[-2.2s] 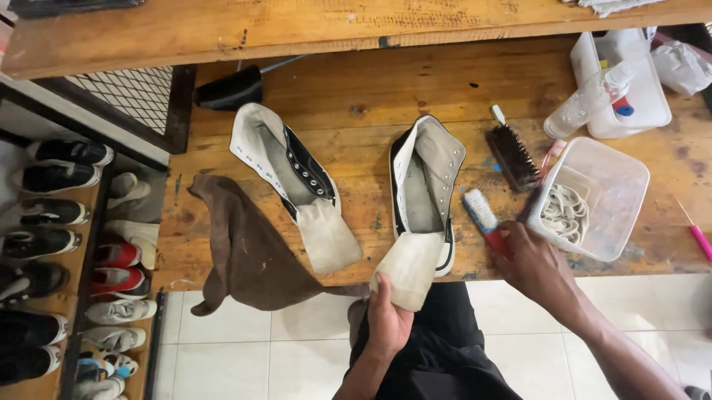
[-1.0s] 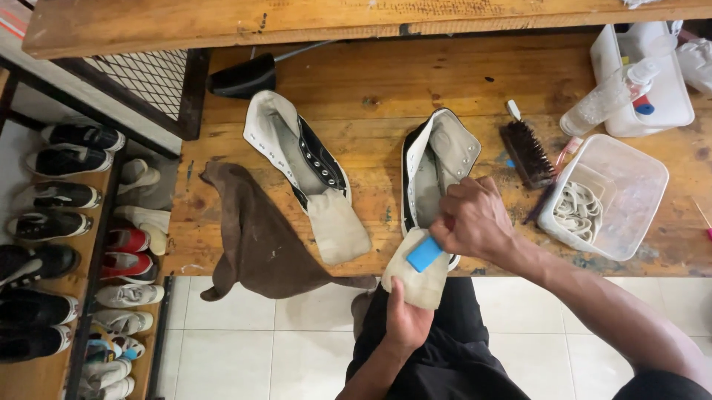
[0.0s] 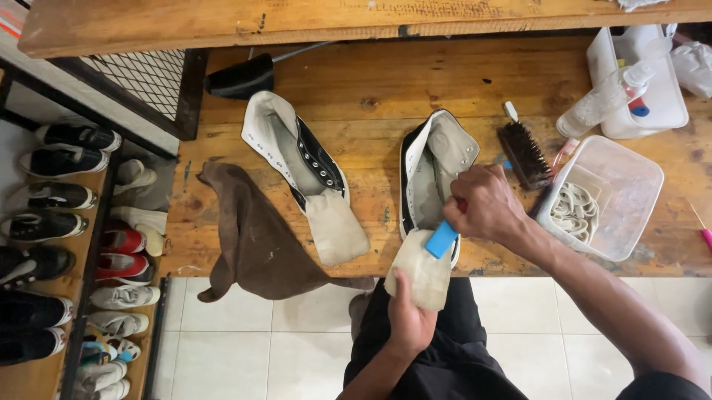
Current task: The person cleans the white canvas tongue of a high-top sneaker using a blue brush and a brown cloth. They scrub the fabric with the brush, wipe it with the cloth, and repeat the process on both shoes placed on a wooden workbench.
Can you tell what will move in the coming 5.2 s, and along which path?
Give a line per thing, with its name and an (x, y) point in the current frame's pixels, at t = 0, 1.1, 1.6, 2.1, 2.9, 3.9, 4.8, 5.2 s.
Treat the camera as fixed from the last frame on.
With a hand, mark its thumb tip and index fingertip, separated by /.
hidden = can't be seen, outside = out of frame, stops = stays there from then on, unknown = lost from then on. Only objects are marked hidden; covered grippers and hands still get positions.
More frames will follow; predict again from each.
blue and red scrub brush: (447, 231) (438, 274) (429, 300) (445, 256) (432, 242) (437, 259) (423, 266) (423, 240)
left hand: (396, 274)/(412, 251) (387, 269)/(419, 248) (392, 266)/(423, 243) (390, 268)/(421, 248) (389, 267)/(422, 243) (390, 267)/(420, 246) (417, 293)/(411, 266) (410, 290)/(411, 269)
right hand: (457, 204)/(473, 210) (444, 230)/(461, 240) (441, 238)/(453, 251) (456, 227)/(473, 239) (443, 216)/(457, 233) (444, 225)/(459, 238) (433, 218)/(445, 233) (431, 207)/(445, 222)

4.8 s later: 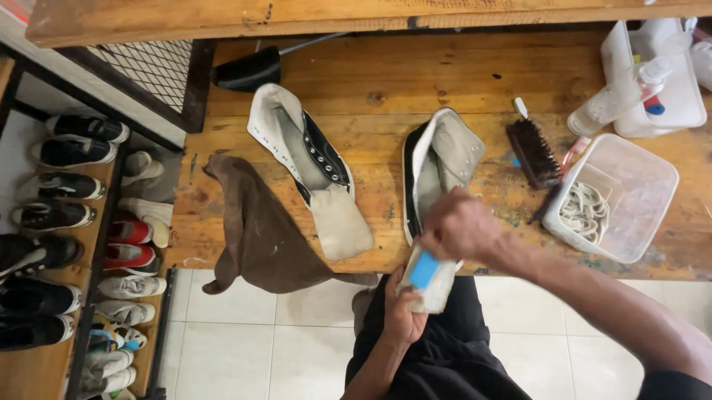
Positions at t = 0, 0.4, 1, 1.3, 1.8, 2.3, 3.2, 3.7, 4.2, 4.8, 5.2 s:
blue and red scrub brush: (427, 262) (428, 236) (450, 257) (454, 242) (451, 267) (443, 269) (448, 234) (459, 221) (420, 272) (417, 274) (422, 249)
black high-top sneaker: (434, 187) (431, 190) (440, 194) (441, 197) (443, 192) (447, 187) (444, 191) (451, 195) (453, 191) (453, 189) (458, 177)
left hand: (420, 288)/(415, 261) (413, 285)/(415, 265) (409, 282)/(417, 243) (409, 279)/(418, 237) (412, 277)/(418, 243) (412, 278)/(417, 230) (410, 274)/(416, 226) (401, 278)/(405, 250) (388, 275)/(404, 247) (381, 260)/(410, 236) (383, 261)/(408, 230)
right hand: (438, 214)/(450, 229) (436, 202)/(450, 218) (456, 205)/(472, 218) (460, 204)/(475, 217) (442, 237)/(465, 236) (445, 214)/(456, 218) (445, 216)/(457, 216) (474, 187)/(491, 201) (434, 215)/(444, 235) (408, 241)/(431, 244) (412, 210)/(440, 216)

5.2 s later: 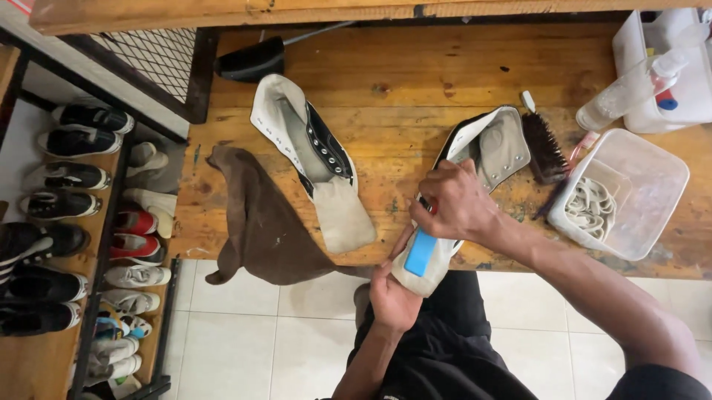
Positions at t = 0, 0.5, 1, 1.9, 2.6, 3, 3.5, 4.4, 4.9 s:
blue and red scrub brush: (424, 243) (409, 267) (407, 271) (421, 238) (414, 259) (430, 218) (446, 219) (452, 213) (456, 219)
black high-top sneaker: (462, 172) (456, 185) (457, 180) (470, 173) (459, 181) (449, 183) (444, 189) (445, 197) (446, 196)
left hand: (385, 255)/(411, 225) (378, 252)/(412, 233) (390, 254)/(403, 258) (391, 261)/(410, 243) (392, 263)/(405, 248) (386, 258)/(410, 240) (388, 255)/(413, 234) (382, 254)/(416, 239) (380, 247)/(412, 231)
right hand: (414, 205)/(443, 211) (401, 212)/(415, 226) (391, 224)/(408, 235) (417, 201)/(432, 213) (406, 212)/(419, 228) (444, 170)/(455, 190) (458, 173)/(472, 192) (440, 184)/(455, 194) (444, 200)/(460, 207)

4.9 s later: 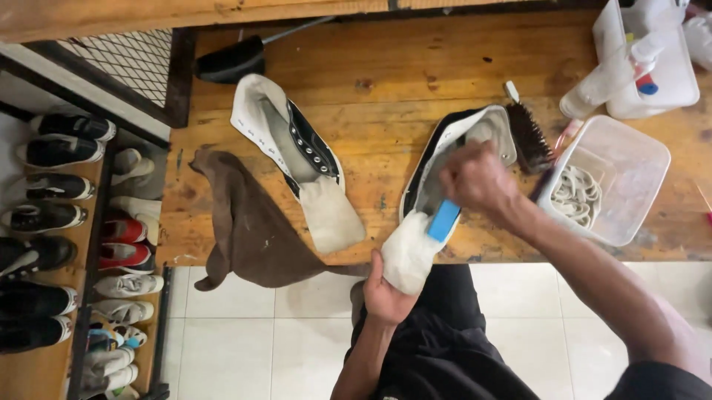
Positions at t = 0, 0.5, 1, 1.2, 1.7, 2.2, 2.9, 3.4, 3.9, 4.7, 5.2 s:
blue and red scrub brush: (447, 212) (441, 233) (450, 214) (450, 222) (427, 277) (435, 275) (435, 271) (431, 242) (427, 247) (406, 248) (411, 237)
left hand: (372, 244)/(404, 226) (376, 242)/(405, 226) (401, 268)/(408, 245) (391, 272)/(408, 245) (395, 268)/(417, 244) (380, 273)/(409, 247) (367, 277)/(419, 249) (360, 275)/(419, 245) (354, 255)/(383, 221) (360, 246)/(404, 228) (337, 259)/(413, 250)
right hand: (434, 193)/(451, 200) (431, 198)/(447, 204) (463, 167)/(479, 181) (461, 177)/(472, 196) (435, 222)/(449, 244) (459, 223)/(469, 244) (455, 213)/(463, 234) (449, 190)/(457, 213) (427, 196)/(444, 217) (393, 217)/(415, 225) (403, 208)/(418, 218)

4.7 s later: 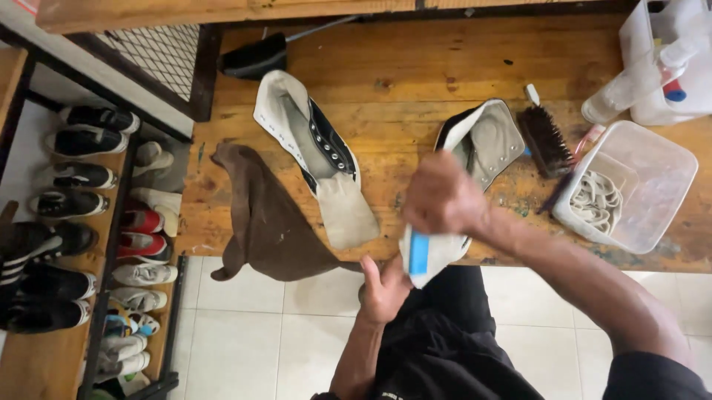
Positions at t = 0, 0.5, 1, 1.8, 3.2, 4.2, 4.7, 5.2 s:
blue and red scrub brush: (419, 244) (425, 233) (427, 252) (434, 229) (435, 212) (452, 223) (448, 218) (443, 246)
left hand: (374, 241)/(419, 224) (350, 252)/(427, 247) (354, 261)/(416, 228) (352, 271)/(419, 230) (371, 284)/(422, 241) (441, 288)/(441, 276) (438, 285)/(436, 277) (443, 294)/(444, 279)
right hand: (408, 213)/(429, 222) (418, 204)/(433, 216) (412, 214)/(432, 224) (441, 190)/(447, 208) (464, 167)/(468, 192) (461, 183)/(471, 211) (448, 187)/(460, 197) (442, 207)/(455, 219)

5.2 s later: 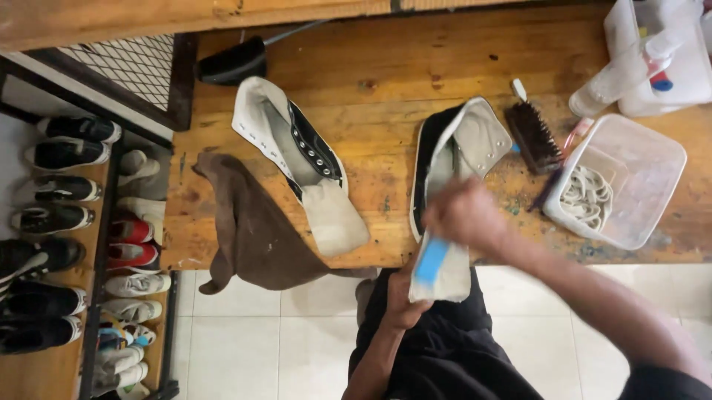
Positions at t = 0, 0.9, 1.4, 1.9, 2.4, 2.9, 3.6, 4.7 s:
blue and red scrub brush: (434, 252) (441, 223) (457, 213) (473, 193) (459, 228) (470, 214) (690, 167) (639, 204)
clear plastic tub with white laces: (615, 181) (615, 181) (615, 181) (615, 181) (615, 181) (615, 181) (615, 181) (592, 207)
left hand: (436, 303)/(436, 286) (431, 298)/(437, 277) (424, 300)/(433, 251) (416, 290)/(418, 274) (405, 273)/(420, 254) (398, 270)/(416, 245) (393, 281)/(409, 255) (532, 214)/(527, 161)
right hand: (431, 212)/(445, 224) (440, 190)/(460, 203) (458, 186)/(475, 200) (491, 147)/(506, 168) (470, 185)/(477, 202) (490, 168)/(497, 188) (673, 188)/(700, 186) (657, 217)/(666, 204)

